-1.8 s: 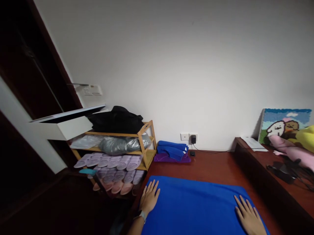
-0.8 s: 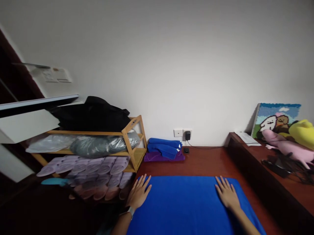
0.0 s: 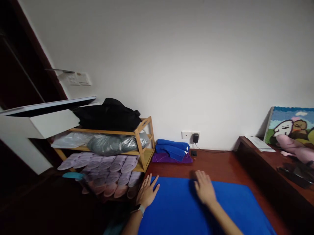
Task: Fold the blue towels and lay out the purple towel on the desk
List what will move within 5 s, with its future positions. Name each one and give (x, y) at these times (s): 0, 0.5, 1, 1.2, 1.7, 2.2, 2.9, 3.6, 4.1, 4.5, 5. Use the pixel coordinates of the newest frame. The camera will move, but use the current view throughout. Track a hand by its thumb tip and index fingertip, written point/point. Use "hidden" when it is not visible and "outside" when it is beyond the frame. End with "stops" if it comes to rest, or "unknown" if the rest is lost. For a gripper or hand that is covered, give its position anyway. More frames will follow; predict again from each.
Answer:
right hand: (195, 182)/(196, 173) (223, 188)/(226, 180) (238, 192)/(240, 184) (234, 190)/(237, 182) (174, 190)/(176, 180) (242, 192)/(245, 184) (182, 187)/(176, 183) (238, 191)/(242, 183) (240, 192)/(243, 184) (169, 187)/(171, 176) (221, 190)/(225, 182)

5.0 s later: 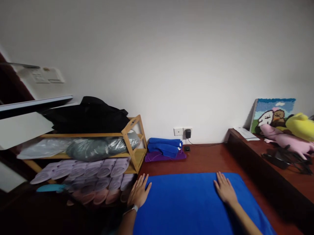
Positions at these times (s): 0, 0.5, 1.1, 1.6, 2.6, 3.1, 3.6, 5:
blue towel: (193, 202) (194, 203) (191, 202) (195, 200) (193, 202) (195, 203) (196, 209) (203, 218)
left hand: (150, 183)/(148, 174) (150, 183)/(147, 174) (150, 183)/(147, 174) (150, 183)/(147, 173) (151, 183)/(148, 175) (151, 182)/(148, 174) (150, 181)/(149, 172) (151, 203)/(152, 191)
right hand: (214, 181)/(217, 173) (232, 183)/(234, 175) (157, 191)/(159, 179) (226, 180)/(230, 172) (159, 190)/(160, 177) (228, 182)/(230, 173) unknown

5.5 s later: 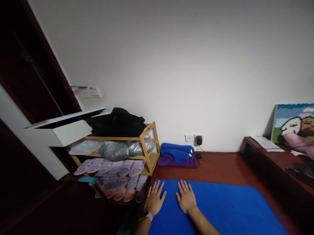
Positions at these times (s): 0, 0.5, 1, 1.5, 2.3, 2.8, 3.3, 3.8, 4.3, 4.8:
blue towel: (209, 209) (210, 210) (206, 214) (210, 217) (210, 217) (208, 211) (213, 209) (209, 213) (211, 208) (210, 206)
left hand: (165, 191)/(164, 182) (165, 190)/(164, 180) (165, 189)/(164, 180) (166, 188)/(164, 178) (166, 189)/(164, 179) (166, 189)/(164, 180) (165, 189)/(163, 178) (166, 189)/(163, 179) (165, 189)/(162, 180) (162, 184)/(160, 178)
right hand: (177, 192)/(178, 182) (256, 196)/(258, 187) (263, 205)/(264, 200) outside/(275, 219) outside/(273, 232) (172, 197)/(175, 185) (249, 191)/(250, 184) (215, 188)/(217, 177) (186, 192)/(189, 181) (245, 194)/(249, 186)

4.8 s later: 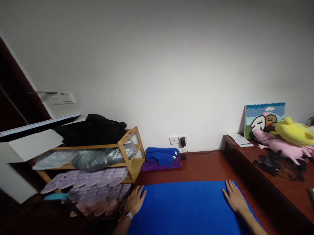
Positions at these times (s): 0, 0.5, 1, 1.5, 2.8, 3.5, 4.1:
blue towel: (190, 209) (189, 212) (185, 213) (188, 213) (189, 212) (190, 216) (186, 228)
left hand: (144, 193)/(143, 187) (146, 195)/(143, 188) (147, 196)/(144, 188) (147, 195)/(144, 187) (146, 195)/(144, 187) (146, 191)/(144, 185) (139, 233)/(141, 217)
right hand: (224, 192)/(228, 183) (230, 194)/(233, 185) (151, 199)/(156, 188) (219, 189)/(225, 181) (168, 196)/(172, 186) (233, 188)/(236, 180) outside/(148, 220)

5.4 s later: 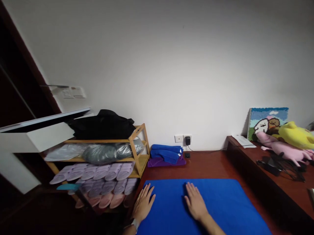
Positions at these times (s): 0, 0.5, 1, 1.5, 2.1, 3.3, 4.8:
left hand: (153, 195)/(153, 186) (154, 193)/(153, 185) (154, 193)/(153, 184) (154, 195)/(152, 186) (154, 194)/(152, 184) (152, 186)/(150, 180) (146, 204)/(148, 194)
right hand: (185, 194)/(185, 184) (213, 186)/(215, 178) (230, 187)/(231, 179) (177, 190)/(176, 180) (218, 187)/(221, 179) unknown

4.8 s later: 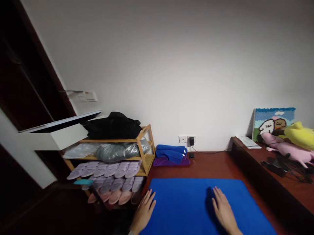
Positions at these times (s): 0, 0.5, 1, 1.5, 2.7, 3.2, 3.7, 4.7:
blue towel: (199, 206) (203, 211) (201, 207) (200, 209) (197, 206) (194, 207) (194, 207) (172, 211)
left hand: (153, 200)/(155, 191) (154, 219)/(157, 204) (154, 217)/(157, 203) (153, 221)/(154, 205) outside unknown
right hand: (213, 198)/(213, 189) (174, 216)/(178, 202) (260, 227)/(259, 214) (260, 225)/(257, 213) (243, 180)/(245, 182) (241, 178)/(241, 179) (231, 171)/(231, 174) (151, 188)/(152, 185)

